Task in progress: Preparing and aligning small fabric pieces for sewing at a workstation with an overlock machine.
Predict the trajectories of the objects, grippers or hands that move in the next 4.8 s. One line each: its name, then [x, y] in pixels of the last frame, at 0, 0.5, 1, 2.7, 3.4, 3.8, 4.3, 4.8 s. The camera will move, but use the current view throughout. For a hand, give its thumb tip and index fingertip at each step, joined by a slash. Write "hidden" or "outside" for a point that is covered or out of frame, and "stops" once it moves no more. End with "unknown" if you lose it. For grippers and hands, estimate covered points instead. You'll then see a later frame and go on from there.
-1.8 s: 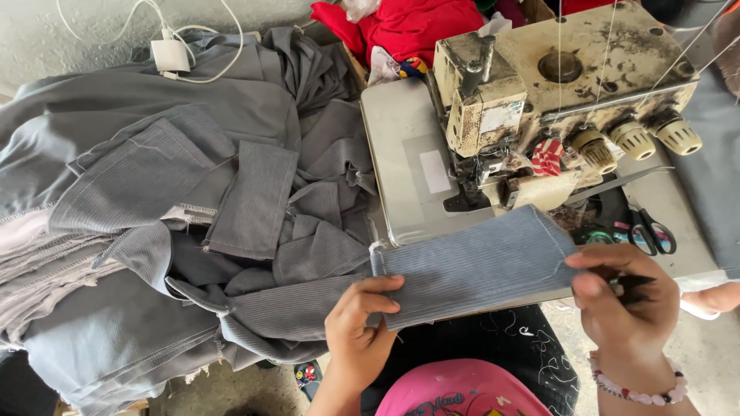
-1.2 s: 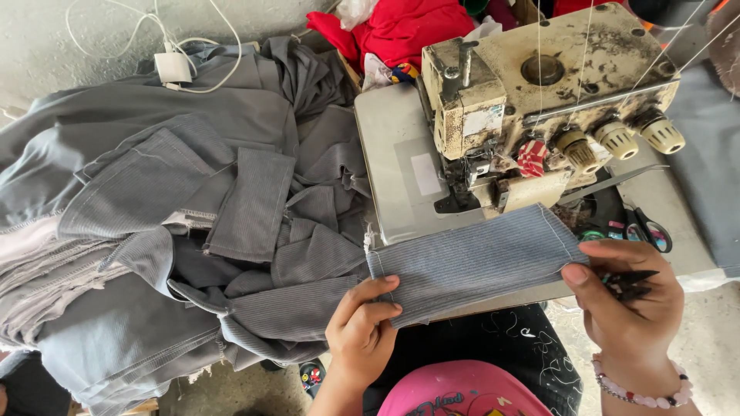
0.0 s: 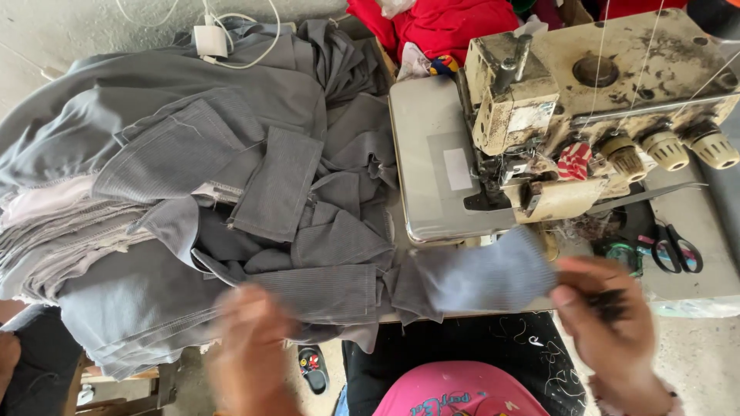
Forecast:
long gray ribbed fabric piece: [486, 275] [477, 282] [257, 105] hidden hidden hidden hidden hidden
bunch of linked gray ribbed fabric pieces: [260, 208] [260, 208] [260, 208] [318, 266] [378, 293] [366, 277] [312, 235] [307, 246]
small dark thread snips: [606, 305] [552, 315] [587, 314] [520, 333] [614, 282] [554, 261] [447, 307] [476, 346]
right hand: [558, 297]/[567, 266] [511, 311]/[505, 282] [546, 310]/[537, 282] [492, 350]/[483, 308] [588, 282]/[571, 274] [499, 265]/[491, 242] [433, 317]/[417, 290] [542, 394]/[535, 388]

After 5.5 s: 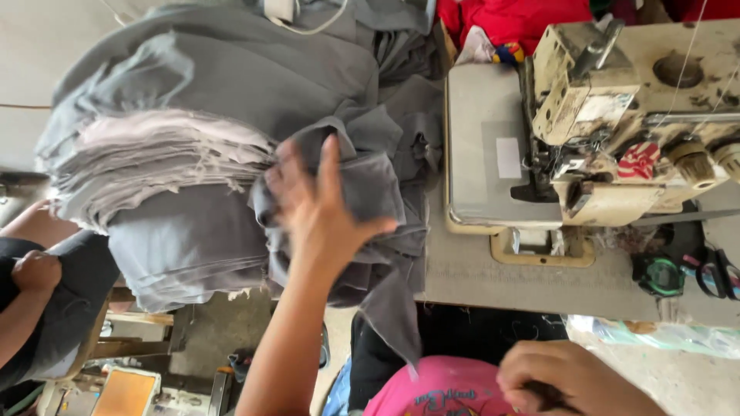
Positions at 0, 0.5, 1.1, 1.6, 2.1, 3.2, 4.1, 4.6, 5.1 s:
bunch of linked gray ribbed fabric pieces: [353, 196] [300, 175] [336, 118] [379, 182] stops
small gray ribbed fabric piece: hidden hidden hidden [393, 311] [414, 335] [469, 342] [492, 319] [505, 313] [483, 304]
small dark thread snips: [546, 395] [569, 363] [552, 358] [546, 343] [516, 319] [509, 332] [562, 306] [592, 302] [565, 302]
left hand: [393, 226]/[327, 138] [227, 108]/[202, 89] outside/[205, 1] [389, 288]/[362, 300] [423, 312]/[424, 302] [443, 323]/[456, 257] [492, 313]/[482, 306] [474, 284]/[468, 303] [487, 295]/[477, 290]
right hand: [505, 390]/[517, 399] [536, 360]/[529, 360] [521, 356]/[516, 357] [516, 342]/[511, 338] [493, 322]/[486, 292] [481, 353]/[483, 351] [527, 303]/[526, 298] [556, 298]/[555, 288] [535, 309]/[553, 283]

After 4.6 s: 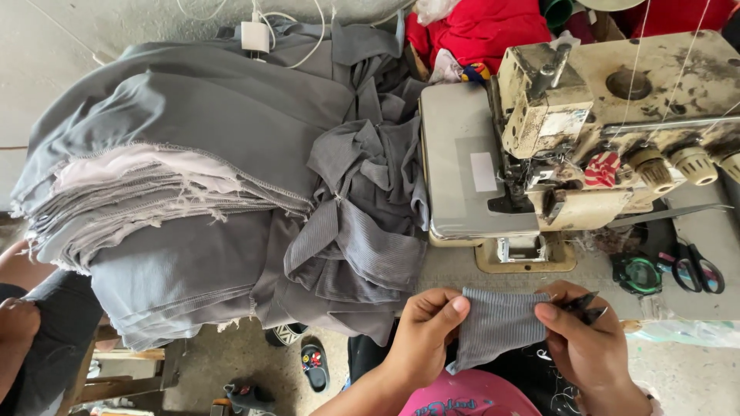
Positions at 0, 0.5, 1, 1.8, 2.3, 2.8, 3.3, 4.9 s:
small gray ribbed fabric piece: [497, 325] [474, 318] [481, 319] [477, 324] [478, 324] [479, 331] [471, 329] [474, 337]
small dark thread snips: [580, 307] [553, 311] [545, 306] [503, 309] [503, 308] [502, 321] [546, 316] [513, 317]
left hand: [464, 299]/[459, 318] [478, 309]/[467, 304] [464, 314]/[464, 294] [471, 308]/[471, 313] [470, 309]/[468, 316] [476, 313]/[475, 324] [445, 308]/[447, 311] [477, 303]/[478, 313]
right hand: [545, 305]/[543, 296] [525, 319]/[540, 292] [511, 305]/[520, 309] [502, 315]/[503, 298] [502, 315]/[500, 293] [498, 326]/[497, 311] [507, 324]/[512, 322] [495, 320]/[502, 310]

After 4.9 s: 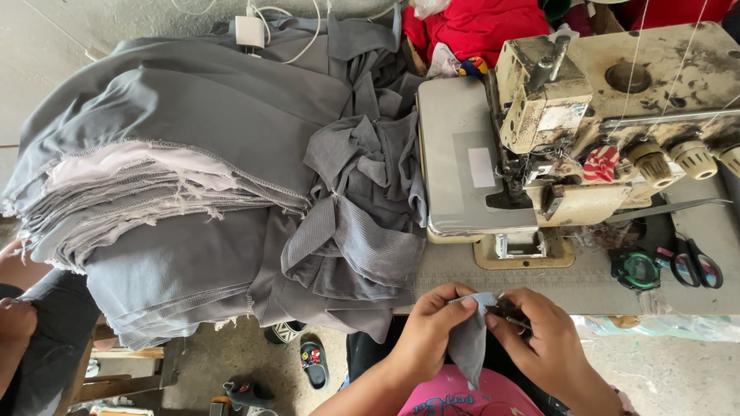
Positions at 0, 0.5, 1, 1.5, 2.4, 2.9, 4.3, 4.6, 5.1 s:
small gray ribbed fabric piece: [471, 335] [480, 335] [477, 325] [464, 322] [464, 323] [463, 323] [469, 316] [474, 319] [473, 321]
small dark thread snips: [510, 314] [525, 332] [523, 303] [526, 326] [517, 298] [493, 302] [534, 327] [523, 323] [510, 306]
left hand: [473, 300]/[475, 311] [500, 325]/[488, 327] [483, 306]/[468, 308] [468, 302]/[471, 303] [463, 300]/[460, 302] [462, 298]/[464, 299] [470, 299]/[461, 298] [472, 304]/[470, 301] [474, 302]/[475, 301]
right hand: [492, 317]/[499, 307] [503, 332]/[511, 319] [500, 301]/[493, 290] [500, 305]/[500, 294] [488, 301]/[485, 281] [483, 307]/[490, 292] [499, 323]/[506, 314] [494, 306]/[493, 294] [497, 306]/[498, 294]

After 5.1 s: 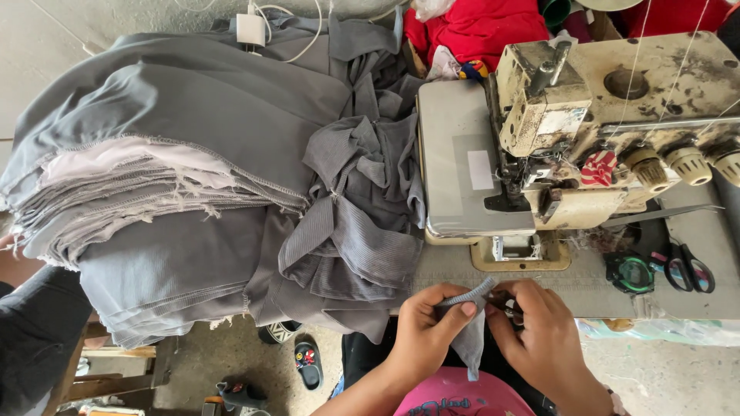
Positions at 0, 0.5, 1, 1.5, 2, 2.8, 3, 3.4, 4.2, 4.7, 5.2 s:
small dark thread snips: [509, 309] [500, 305] [503, 310] [523, 326] [512, 318] [496, 307] [496, 305] [499, 312] [520, 335] [523, 299] [507, 311]
left hand: [473, 304]/[474, 304] [469, 305]/[469, 300] [464, 293]/[461, 310] [470, 297]/[471, 300] [464, 292]/[463, 298] [461, 293]/[463, 306] [461, 293]/[461, 307] [463, 293]/[461, 309] [468, 306]/[463, 305] [475, 312]/[474, 308] [477, 311]/[476, 306]
right hand: [496, 309]/[497, 297] [492, 306]/[490, 293] [490, 312]/[495, 307] [493, 307]/[492, 292] [489, 356]/[493, 364] [490, 311]/[495, 297] [490, 308]/[494, 296] [487, 312]/[490, 299] [490, 329]/[499, 327] [501, 304]/[503, 284] [498, 312]/[498, 297]

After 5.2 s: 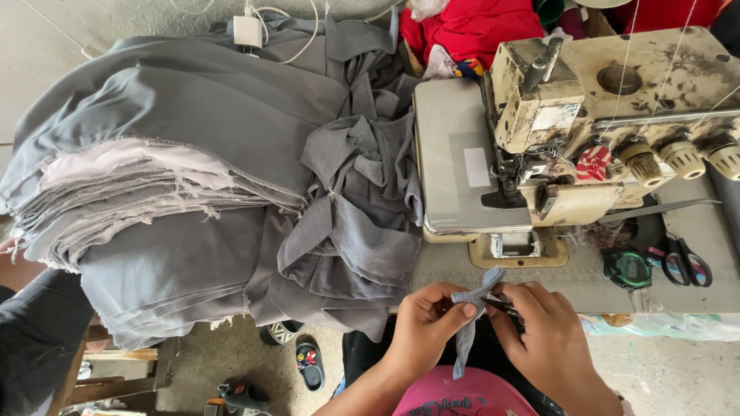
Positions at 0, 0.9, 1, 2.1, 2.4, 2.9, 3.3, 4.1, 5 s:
small gray ribbed fabric piece: [472, 318] [476, 318] [479, 320] [482, 304] [463, 342] [463, 320] [476, 310] [480, 313] [495, 315]
small dark thread snips: [504, 307] [507, 318] [520, 331] [512, 343] [519, 340] [520, 329] [512, 327] [525, 332] [533, 298]
left hand: [474, 308]/[474, 303] [477, 312]/[477, 308] [472, 304]/[473, 298] [474, 312]/[477, 302] [479, 320]/[480, 315] [475, 315]/[462, 320] [472, 313]/[466, 311] [475, 316]/[477, 310] [480, 309]/[470, 307]
right hand: [496, 309]/[496, 294] [487, 319]/[499, 319] [494, 324]/[505, 330] [487, 326]/[487, 339] [491, 333]/[488, 339] [491, 316]/[483, 304] [506, 317]/[495, 313] [498, 323]/[500, 336] [502, 295]/[505, 302]

